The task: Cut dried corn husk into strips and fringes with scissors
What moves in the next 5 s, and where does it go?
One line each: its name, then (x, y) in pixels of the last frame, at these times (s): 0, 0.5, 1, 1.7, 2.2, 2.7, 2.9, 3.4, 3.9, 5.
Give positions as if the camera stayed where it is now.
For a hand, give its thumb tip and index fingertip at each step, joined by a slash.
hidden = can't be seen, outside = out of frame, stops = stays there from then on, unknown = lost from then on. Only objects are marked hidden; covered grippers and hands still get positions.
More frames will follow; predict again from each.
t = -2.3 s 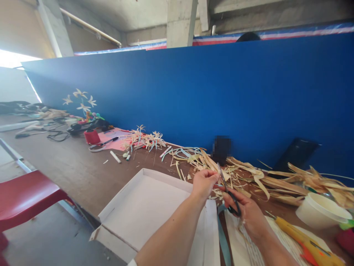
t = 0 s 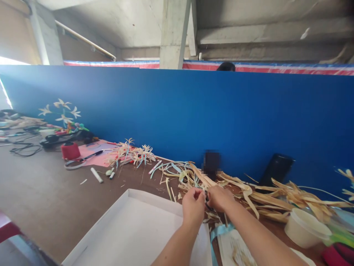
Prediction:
small corn husk piece: (204, 191) (206, 191) (206, 189) (202, 188) (212, 194) (223, 204) (228, 206) (233, 218) (236, 221) (235, 217)
thin corn husk stem: hidden hidden hidden hidden (225, 209) (228, 212) (230, 219) (230, 208) (231, 209) (229, 207)
left hand: (203, 192)/(204, 194) (205, 193)/(206, 197) (206, 195)/(207, 199) (202, 191)/(203, 192) (214, 196)/(213, 197) (226, 208)/(222, 205) (233, 215)/(226, 206) (240, 225)/(231, 218) (241, 227)/(233, 227) (244, 228)/(236, 229)
right hand: (207, 198)/(208, 192) (208, 192)/(205, 167) (208, 190)/(208, 166) (198, 190)/(197, 186) (225, 194)/(223, 189) (235, 209)/(232, 208) (236, 208)/(234, 208) (234, 209)/(235, 216) (234, 212)/(240, 221) (237, 212)/(237, 215)

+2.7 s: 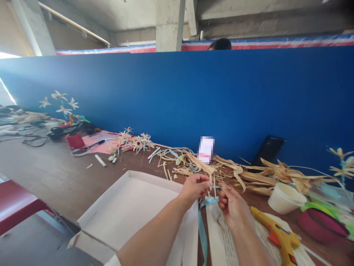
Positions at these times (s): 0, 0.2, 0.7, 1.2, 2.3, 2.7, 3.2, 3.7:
small corn husk piece: (211, 180) (215, 181) (219, 190) (221, 192) (220, 190) (221, 191) hidden hidden
thin corn husk stem: (215, 186) (216, 191) (217, 182) (218, 183) (216, 182) (238, 177) (268, 190) (249, 204)
left hand: (213, 182)/(210, 181) (218, 187)/(214, 181) (223, 195)/(217, 191) (223, 196)/(218, 197) (226, 197)/(220, 198) (222, 195)/(220, 196) (224, 210)/(226, 208) (221, 212)/(222, 214)
right hand: (220, 183)/(220, 183) (222, 182)/(221, 183) (220, 183)/(221, 189) (220, 185)/(225, 193) (222, 185)/(223, 188) (240, 183)/(239, 180) (269, 192)/(274, 187) (249, 204)/(252, 201)

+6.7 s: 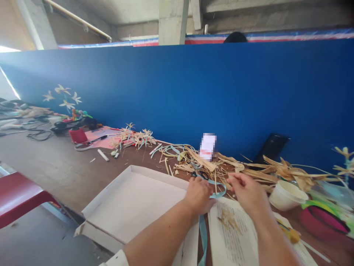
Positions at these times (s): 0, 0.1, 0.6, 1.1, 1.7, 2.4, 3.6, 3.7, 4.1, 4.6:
light blue ribbon: (203, 225) (203, 225) (205, 218) (209, 173) (224, 174) (226, 188) (220, 170) (223, 170) (216, 173) (228, 187)
left hand: (217, 199)/(211, 195) (215, 200)/(209, 196) (208, 191)/(206, 191) (191, 171)/(190, 173) (201, 175)/(205, 173) (203, 166)/(207, 171) (192, 163)/(191, 163) unknown
right hand: (232, 179)/(232, 175) (227, 179)/(226, 178) (215, 184)/(216, 186) (223, 184)/(223, 182) (219, 172)/(212, 182) (210, 176)/(207, 179) (227, 171)/(224, 171) stops

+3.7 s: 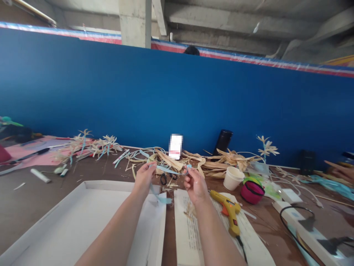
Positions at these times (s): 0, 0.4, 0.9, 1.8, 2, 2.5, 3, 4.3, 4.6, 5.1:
light blue ribbon: (166, 170) (165, 173) (173, 184) (175, 185) (171, 183) (169, 171) (172, 176) (176, 177) (176, 174) (151, 162)
right hand: (188, 167)/(187, 167) (189, 168)/(189, 167) (188, 169)/(187, 168) (178, 171)/(177, 173) (172, 176)/(172, 179) (170, 179)/(169, 183) (175, 176)/(172, 171) (175, 174)/(174, 173) (180, 170)/(181, 171) (193, 167)/(195, 164)

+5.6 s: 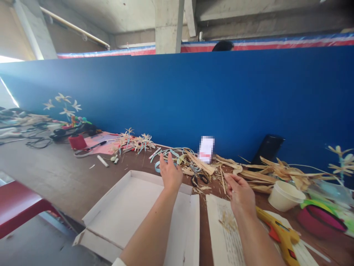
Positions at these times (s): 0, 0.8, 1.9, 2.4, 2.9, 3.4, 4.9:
thin corn husk stem: (225, 174) (216, 178) (209, 178) (212, 181) (213, 185) (211, 189) (216, 182)
left hand: (176, 166)/(170, 153) (181, 167)/(182, 159) (205, 181)/(209, 178) (212, 183)/(211, 184) (214, 185)/(212, 187) (211, 189)/(212, 193) (191, 166)/(191, 169)
right hand: (225, 173)/(228, 174) (217, 177)/(219, 179) (210, 177)/(215, 180) (213, 182)/(218, 180) (215, 184)/(217, 181) (213, 189)/(216, 188) (218, 182)/(218, 186)

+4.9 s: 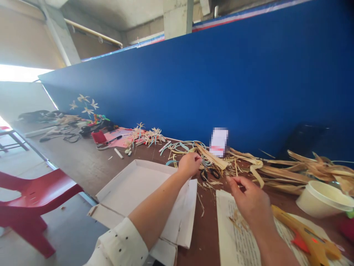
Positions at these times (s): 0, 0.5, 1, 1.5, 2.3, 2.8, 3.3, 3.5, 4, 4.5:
light blue ribbon: (172, 163) (172, 163) (189, 169) (180, 144) (181, 150) stops
left hand: (200, 160)/(200, 164) (190, 172)/(188, 174) (192, 172)/(191, 162) (195, 152)/(195, 149) (186, 166)/(187, 163) unknown

